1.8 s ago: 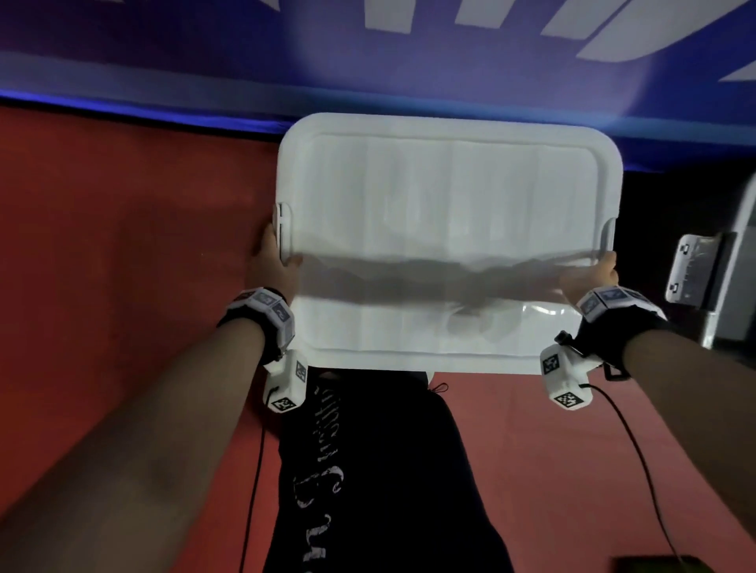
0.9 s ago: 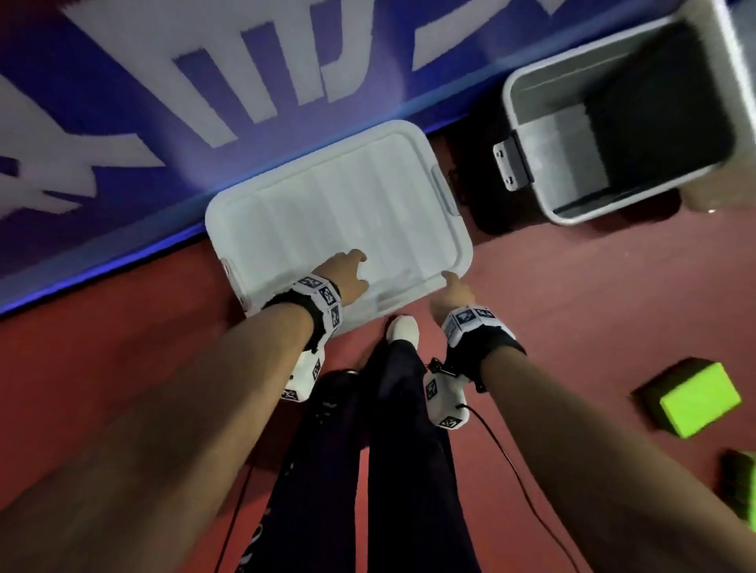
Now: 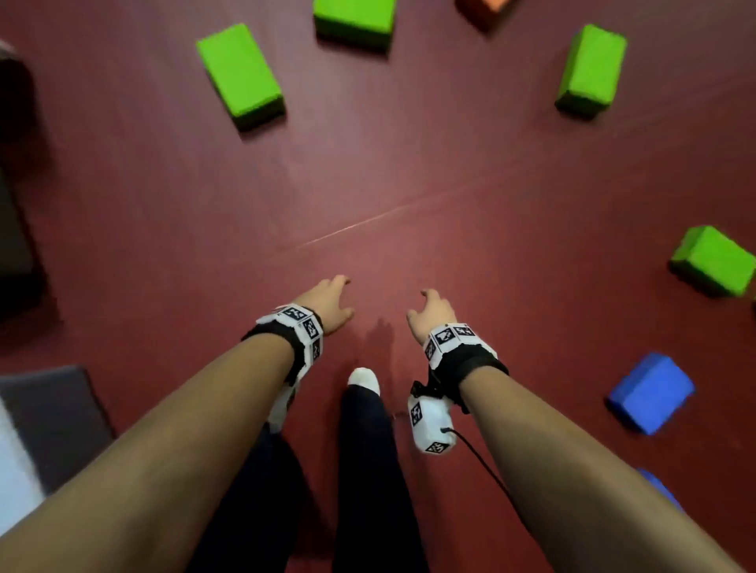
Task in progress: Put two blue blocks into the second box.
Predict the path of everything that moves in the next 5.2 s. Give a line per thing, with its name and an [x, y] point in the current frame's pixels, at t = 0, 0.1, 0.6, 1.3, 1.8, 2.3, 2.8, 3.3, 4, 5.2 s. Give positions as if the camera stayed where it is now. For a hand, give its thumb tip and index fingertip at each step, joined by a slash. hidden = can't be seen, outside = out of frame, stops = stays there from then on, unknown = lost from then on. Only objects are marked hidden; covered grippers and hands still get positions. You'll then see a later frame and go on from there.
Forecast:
blue foam block: [651, 392] [651, 392] [651, 392] [651, 392] [651, 392] [638, 384] [663, 404] [698, 416] [676, 372] [271, 173]
blue foam block: [661, 487] [661, 487] [661, 487] [661, 487] [661, 487] [655, 503] [646, 477] [704, 494] [733, 432] [378, 113]
left hand: [352, 309]/[344, 279] [423, 300]/[414, 270] [614, 338]/[612, 312] [740, 452]/[729, 426] [658, 417]/[650, 392] [643, 393]/[607, 360] [667, 412]/[643, 379] [699, 425]/[677, 386] [679, 381]/[637, 344] [279, 167]/[247, 206]
right hand: [411, 309]/[423, 291] [477, 318]/[490, 304] [633, 426]/[638, 425] [719, 548]/[717, 555] [661, 524]/[670, 539] [645, 500]/[667, 531] [647, 477]/[652, 500] [701, 487]/[704, 509] [739, 426]/[753, 433] [366, 94]/[394, 75]

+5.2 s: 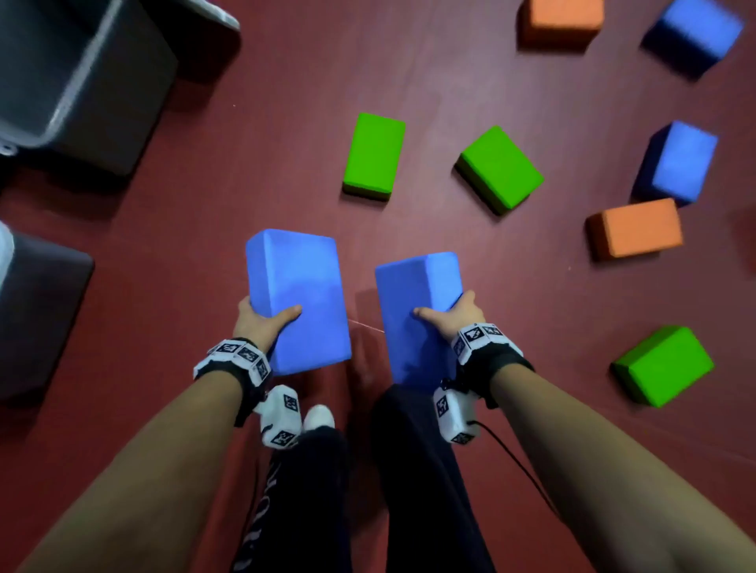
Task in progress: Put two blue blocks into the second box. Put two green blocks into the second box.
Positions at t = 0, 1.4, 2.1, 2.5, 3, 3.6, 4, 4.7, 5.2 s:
blue foam block: [299, 300] [39, 35] outside outside [39, 28] [51, 17] [55, 15] [64, 31] [64, 31]
blue foam block: [421, 317] outside outside outside outside outside outside [75, 2] [75, 2]
left hand: [303, 307]/[267, 300] [27, 26]/outside outside outside [48, 15]/[32, 41] outside/[49, 23] outside/[48, 24] outside/[44, 24] [120, 2]/[123, 10]
right hand: [415, 308]/[455, 303] outside outside outside outside outside outside outside [159, 25]/[184, 26]

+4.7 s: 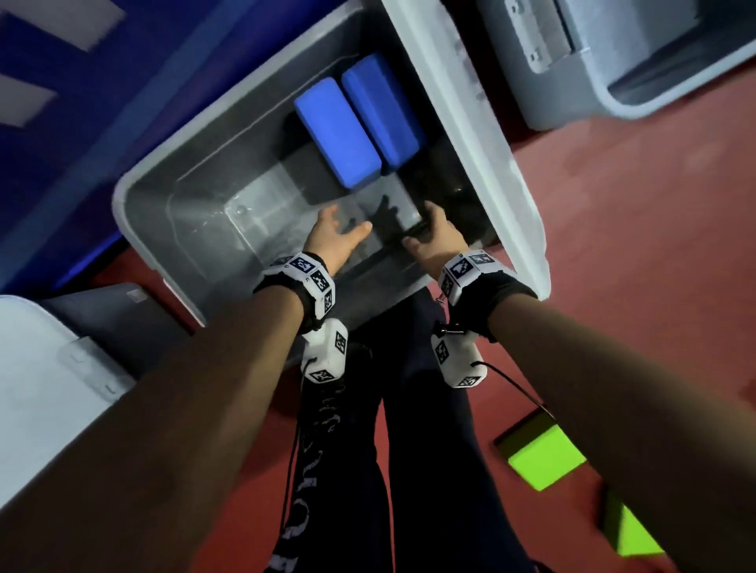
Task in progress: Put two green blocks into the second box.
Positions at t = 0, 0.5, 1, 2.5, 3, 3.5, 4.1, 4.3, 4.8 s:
green foam block: [543, 452] [543, 452] [543, 452] [583, 462] [595, 483] [595, 504] outside [591, 571] [431, 542]
green foam block: [632, 528] [632, 528] [632, 528] [646, 515] [598, 510] [596, 533] outside outside [555, 536]
left hand: [369, 220]/[335, 207] [484, 401]/[467, 354] [590, 518]/[580, 476] [585, 451]/[567, 437] [605, 481]/[575, 452] [595, 500]/[587, 454] outside/[640, 530] [575, 567]/[573, 517] [439, 553]/[383, 516]
right hand: [405, 236]/[428, 199] [501, 431]/[519, 408] [600, 556]/[605, 543] [635, 506]/[677, 515] [629, 515]/[633, 528] [612, 542]/[631, 543] outside outside/[721, 569] [563, 543]/[610, 500]

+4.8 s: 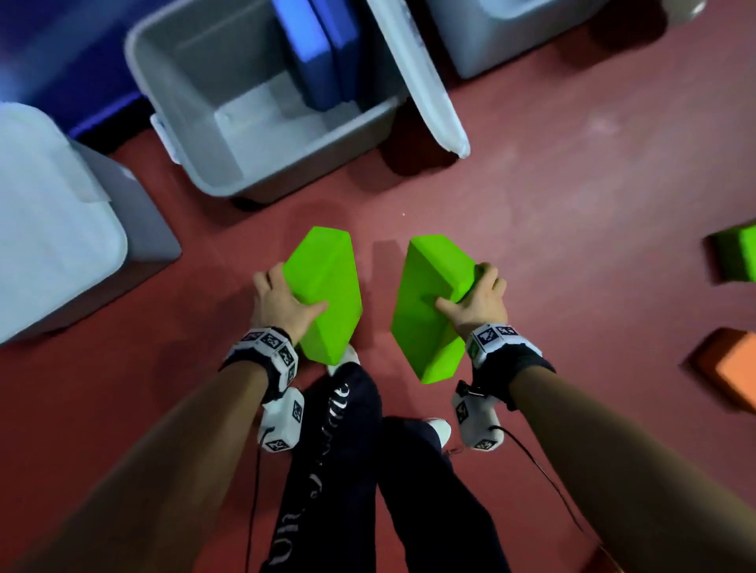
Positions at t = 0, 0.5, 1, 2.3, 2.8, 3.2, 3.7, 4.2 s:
blue foam block: [341, 41] [341, 41] [341, 41] [341, 41] [341, 41] [341, 41] [341, 41] [345, 16]
green foam block: [324, 293] [241, 138] [188, 19] [233, 69] [248, 63] [250, 65] [247, 61] [247, 68]
green foam block: [432, 307] [346, 130] outside [267, 42] [281, 49] [280, 57] stops
left hand: [329, 304]/[286, 269] [252, 163]/[190, 140] [208, 43]/[153, 52] [259, 81]/[231, 101] [258, 68]/[237, 76] [263, 72]/[245, 75] [276, 57]/[241, 79] [273, 66]/[273, 89]
right hand: [434, 297]/[477, 271] [344, 131]/[383, 89] outside [259, 71]/[292, 54] [303, 78]/[284, 43] [305, 76]/[286, 39] [330, 61]/[327, 6] [334, 40]/[354, 14]

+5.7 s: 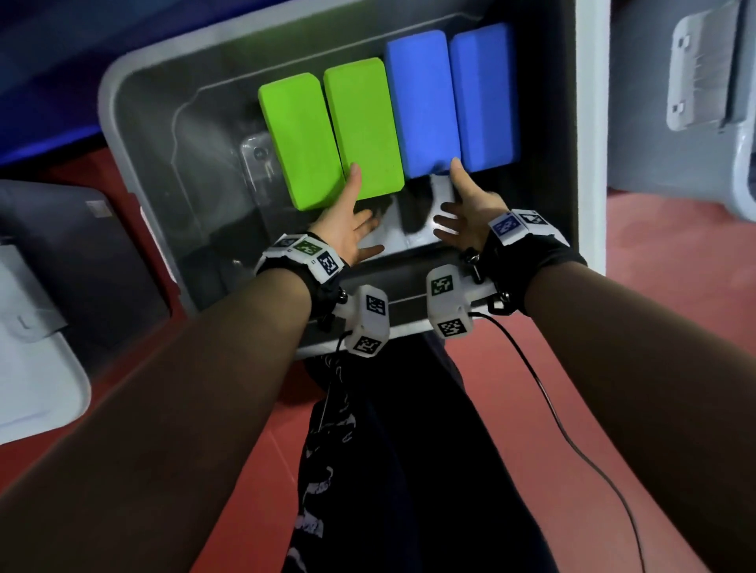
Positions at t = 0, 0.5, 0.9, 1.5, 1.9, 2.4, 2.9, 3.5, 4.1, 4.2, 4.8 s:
left hand: [358, 164]/[353, 187] [422, 237]/[404, 247] [623, 488]/[594, 470] outside outside outside outside outside outside outside outside
right hand: [443, 164]/[439, 196] [514, 305]/[499, 323] [639, 549]/[605, 518] outside outside outside outside outside outside outside outside

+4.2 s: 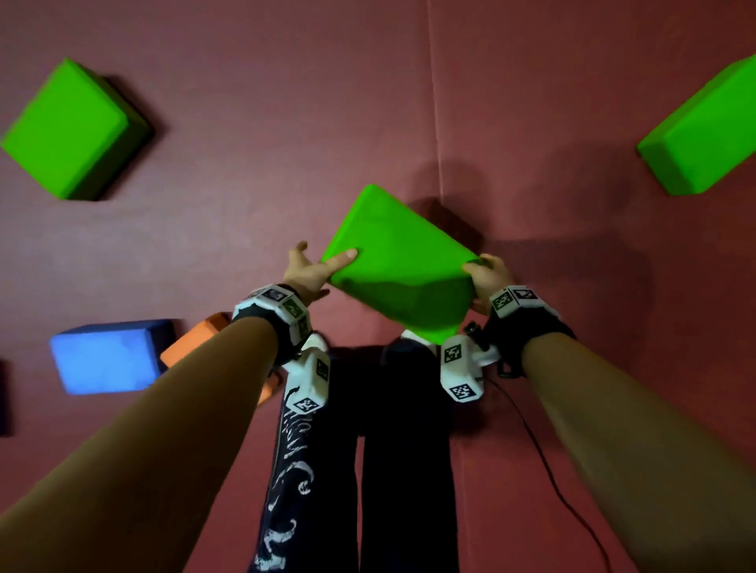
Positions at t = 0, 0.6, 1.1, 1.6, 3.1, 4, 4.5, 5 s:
green foam block: [402, 262] [568, 90] [648, 41] [621, 49] outside outside outside outside
green foam block: [703, 130] [703, 130] [703, 130] [677, 134] outside outside outside outside
left hand: [348, 254]/[319, 252] [592, 65]/[561, 97] [698, 25]/[632, 27] [654, 24]/[611, 21] outside outside outside outside
right hand: [461, 271]/[468, 267] outside [750, 163]/[745, 181] [694, 137]/[672, 176] outside outside outside outside

